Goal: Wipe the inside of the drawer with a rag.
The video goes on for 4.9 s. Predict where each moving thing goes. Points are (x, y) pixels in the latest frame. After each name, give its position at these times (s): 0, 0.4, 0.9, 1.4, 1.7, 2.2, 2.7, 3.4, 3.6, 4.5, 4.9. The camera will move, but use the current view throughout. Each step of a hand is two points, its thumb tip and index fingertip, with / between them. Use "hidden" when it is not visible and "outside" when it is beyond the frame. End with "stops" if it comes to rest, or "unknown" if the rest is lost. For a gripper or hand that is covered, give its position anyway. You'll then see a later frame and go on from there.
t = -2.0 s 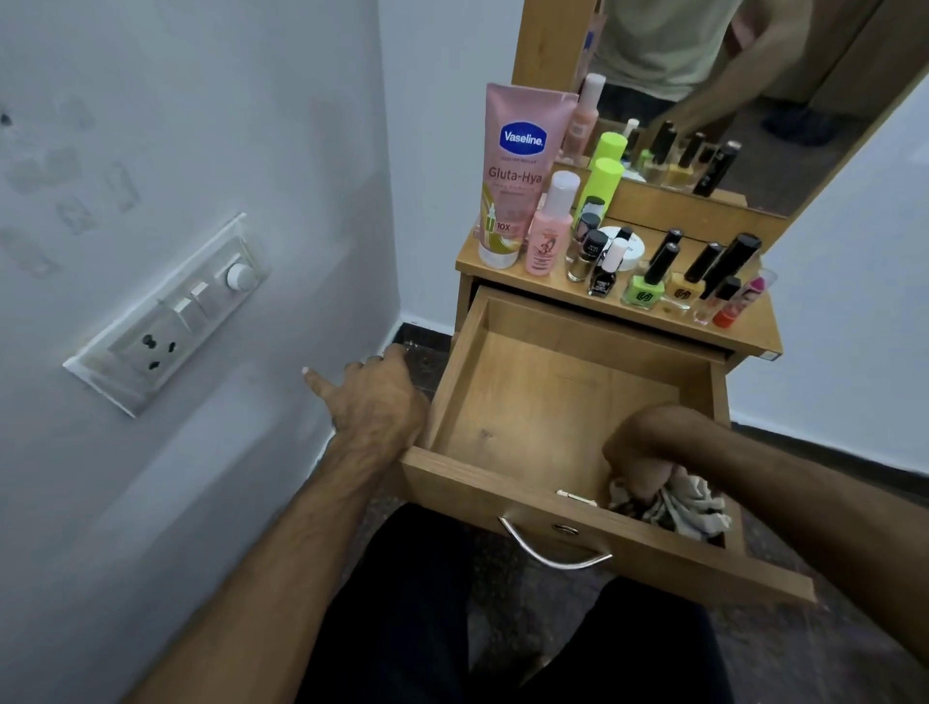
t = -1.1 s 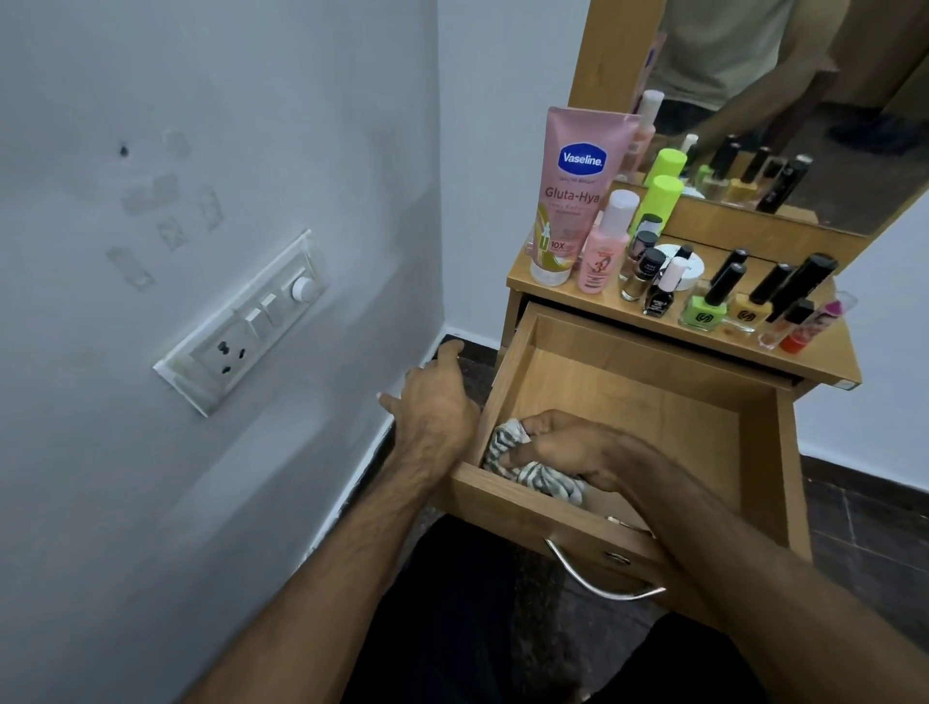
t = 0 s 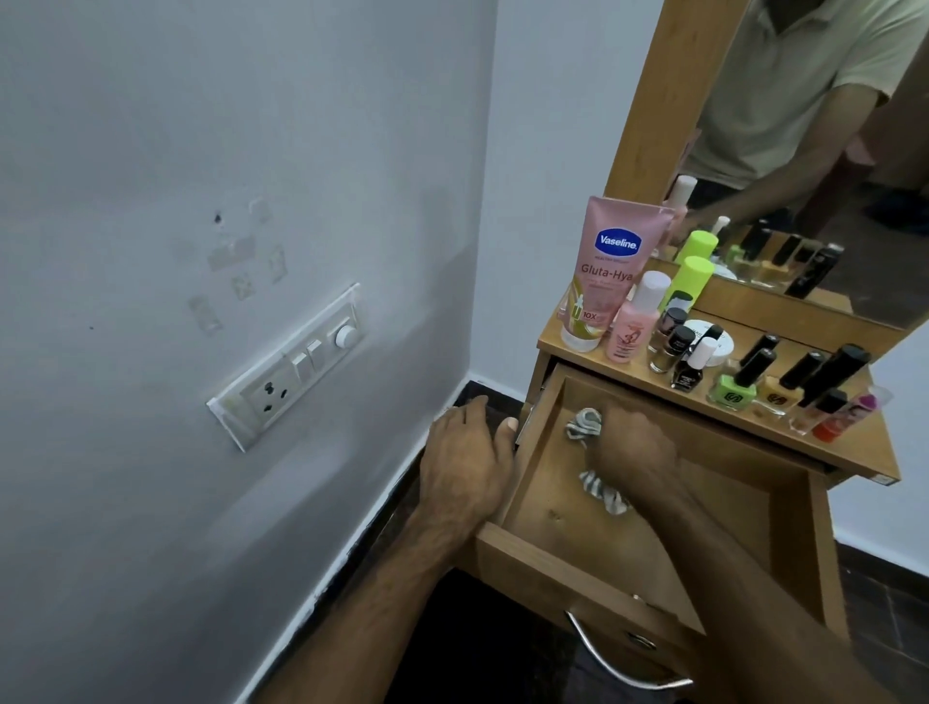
striped cleaning rag: (592, 462) (559, 497) (571, 485) (591, 404) (565, 420) (590, 444) (563, 428) (550, 533) (622, 572) (762, 653) (736, 630)
left hand: (510, 413)/(484, 395) (509, 416)/(487, 405) (501, 418)/(480, 403) (499, 425)/(483, 408) (512, 435)/(497, 427) (506, 425)/(489, 428) (505, 429)/(489, 422) (527, 439)/(520, 422) (531, 439)/(534, 414) (597, 469)/(586, 420) (604, 473)/(592, 423)
right hand: (598, 440)/(598, 426) (546, 464)/(551, 463) (557, 458)/(545, 457) (597, 397)/(590, 374) (561, 427)/(566, 415) (587, 426)/(587, 417) (578, 435)/(567, 412) (558, 542)/(524, 539) (617, 561)/(592, 564) (728, 623)/(729, 626) (734, 611)/(709, 612)

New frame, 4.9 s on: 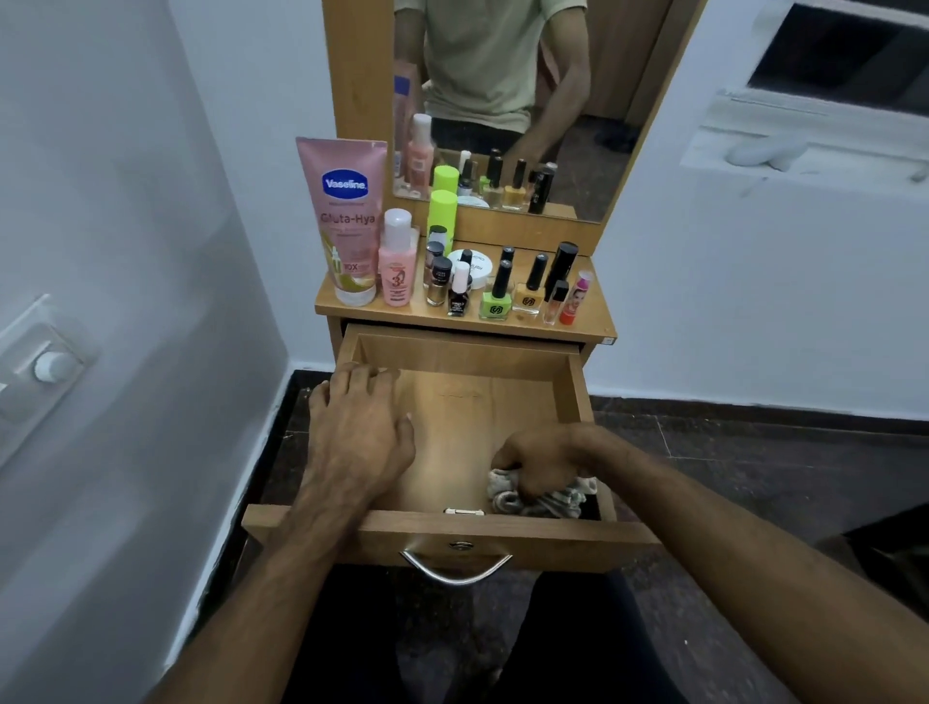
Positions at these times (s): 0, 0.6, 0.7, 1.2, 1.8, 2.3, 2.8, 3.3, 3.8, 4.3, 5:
striped cleaning rag: (540, 496) (559, 498) (558, 497) (558, 494) (506, 424) (527, 490) (497, 465) (535, 388) (478, 390) (411, 386) (381, 390)
left hand: (408, 413)/(389, 371) (409, 424)/(400, 381) (409, 424)/(401, 382) (410, 419)/(399, 377) (411, 432)/(395, 370) (418, 440)/(396, 370) (417, 434)/(394, 374) (410, 430)/(393, 384) (389, 418)/(368, 382) (385, 409)/(360, 355) (339, 387)/(320, 348)
right hand: (535, 482)/(521, 492) (539, 506)/(526, 490) (540, 503)/(531, 491) (551, 495)/(540, 487) (519, 422)/(517, 396) (527, 464)/(525, 454) (498, 471)/(505, 446) (500, 422)/(492, 395) (488, 409)/(491, 401) (416, 408)/(419, 391) (400, 418)/(379, 369)

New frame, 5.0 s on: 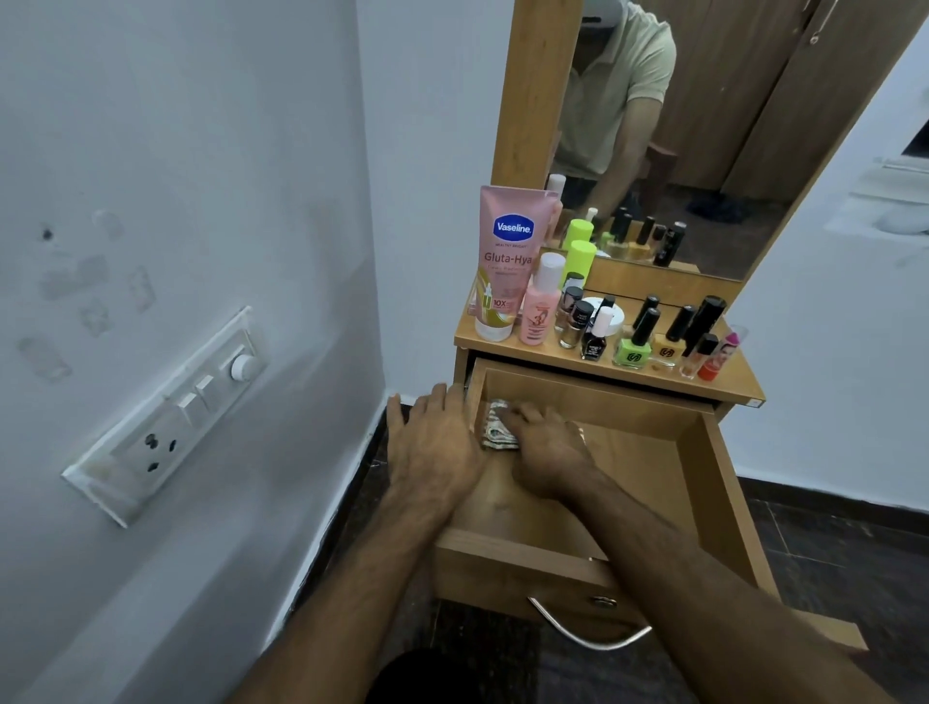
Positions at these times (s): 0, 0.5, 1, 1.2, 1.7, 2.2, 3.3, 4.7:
striped cleaning rag: (501, 427) (492, 437) (522, 432) (475, 394) (471, 386) (472, 384) (646, 404) (772, 566)
left hand: (475, 416)/(456, 378) (474, 423)/(458, 398) (466, 423)/(452, 400) (462, 418)/(447, 401) (465, 412)/(451, 387) (472, 410)/(450, 381) (545, 447)/(522, 405) (559, 471)/(541, 435)
right hand: (519, 457)/(499, 405) (504, 455)/(483, 413) (531, 418)/(508, 415) (501, 413)/(478, 365) (487, 398)/(471, 349) (493, 403)/(478, 351) (653, 434)/(663, 425) (787, 543)/(760, 533)

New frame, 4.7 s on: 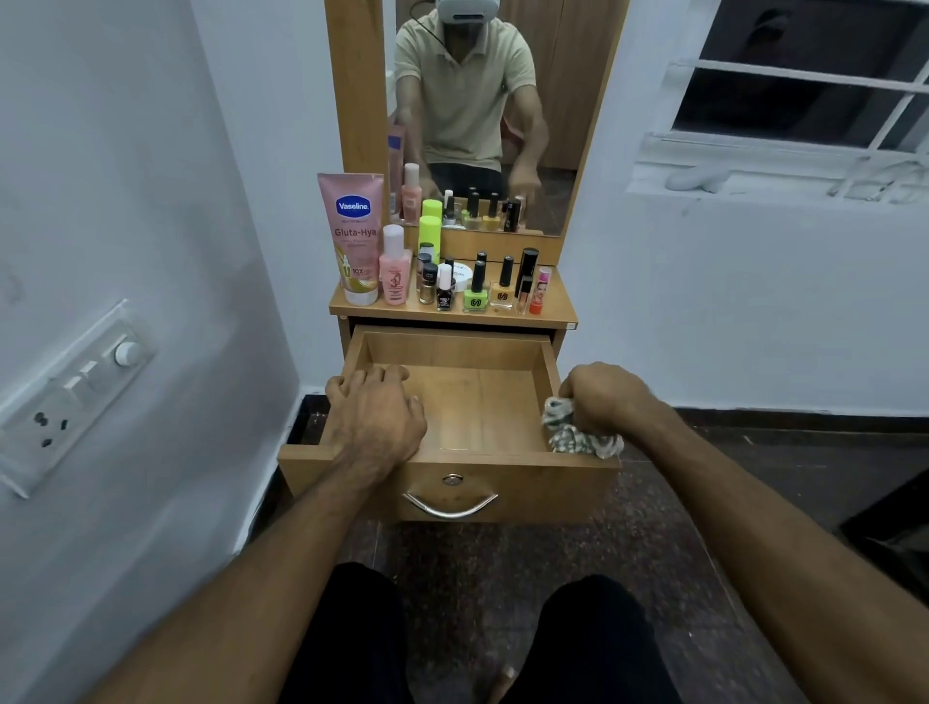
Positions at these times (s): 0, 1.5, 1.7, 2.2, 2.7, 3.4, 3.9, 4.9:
striped cleaning rag: (578, 433) (366, 430) (361, 422) (342, 371) (346, 354) (342, 430) (337, 460) (575, 451)
left hand: (416, 392)/(403, 370) (292, 392)/(283, 383) (293, 394)/(286, 386) (301, 400)/(291, 388) (300, 400)/(296, 392) (281, 404)/(258, 402) (283, 401)/(306, 421) (398, 400)/(382, 359)
right hand: (584, 414)/(570, 413) (372, 448)/(362, 449) (358, 436)/(351, 428) (351, 378)/(337, 376) (368, 359)/(346, 346) (373, 436)/(342, 451) (374, 465)/(312, 446) (585, 477)/(554, 436)

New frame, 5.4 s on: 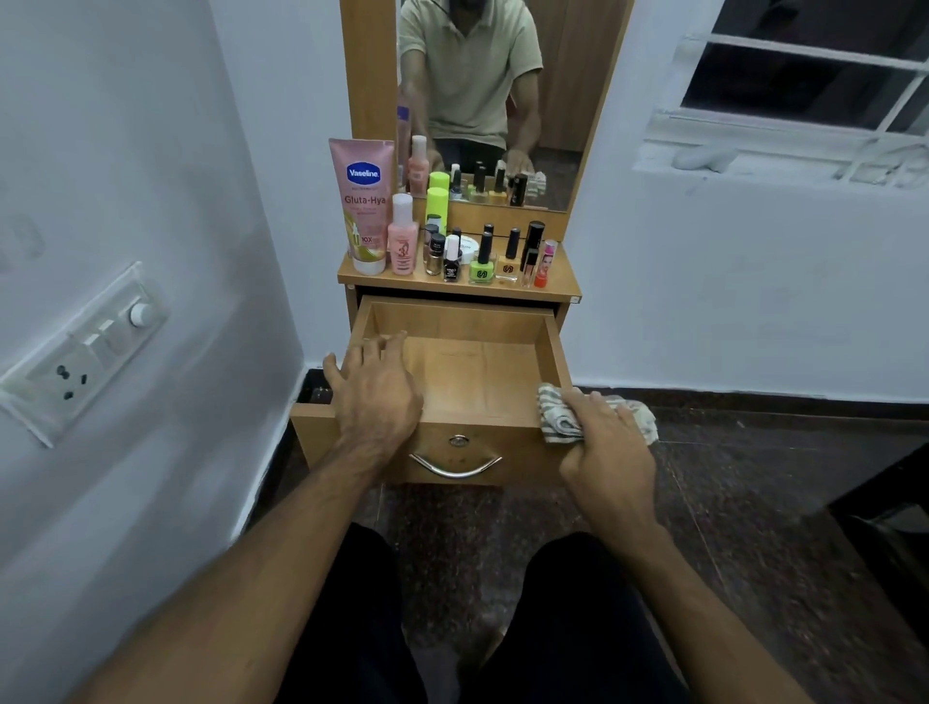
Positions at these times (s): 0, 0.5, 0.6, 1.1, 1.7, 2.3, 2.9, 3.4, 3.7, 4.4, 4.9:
striped cleaning rag: (586, 415) (565, 414) (524, 414) (520, 411) (341, 404) (447, 412) (533, 414) (544, 432) (568, 452) (466, 493) (341, 479)
left hand: (405, 366)/(396, 329) (413, 368)/(396, 332) (411, 366)/(395, 333) (323, 353)/(318, 369) (276, 318)/(312, 343) (363, 326)/(342, 322) (403, 356)/(359, 333) (404, 356)/(376, 339) (403, 357)/(376, 339) (398, 353)/(361, 324) (373, 333)/(342, 322)
right hand: (586, 454)/(566, 395) (550, 442)/(530, 372) (516, 454)/(486, 385) (498, 438)/(484, 373) (325, 440)/(297, 396) (443, 440)/(418, 403) (521, 447)/(510, 410) (515, 460)/(525, 440) (547, 482)/(555, 457) (472, 523)/(466, 500) (329, 483)/(336, 467)

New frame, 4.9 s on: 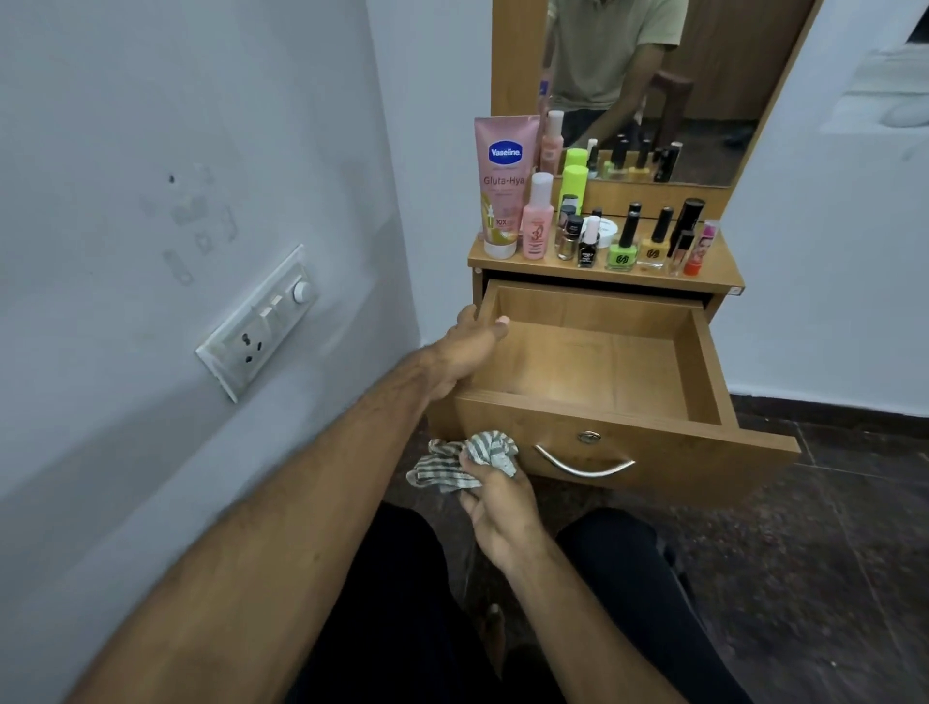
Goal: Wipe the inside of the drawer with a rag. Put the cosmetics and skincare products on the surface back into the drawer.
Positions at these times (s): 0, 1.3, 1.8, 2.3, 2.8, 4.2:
striped cleaning rag: (463, 462) (564, 461) (606, 470) (578, 460) (620, 438) (768, 127)
left hand: (505, 319)/(472, 306) (526, 360)/(498, 315) (526, 360)/(504, 319) (520, 358)/(499, 318) (530, 358)/(503, 320) (714, 97)/(697, 90)
right hand: (452, 464)/(458, 449) (557, 477)/(563, 447) (605, 481)/(603, 456) (578, 488)/(579, 453) (609, 453)/(623, 422) (821, 109)/(856, 116)

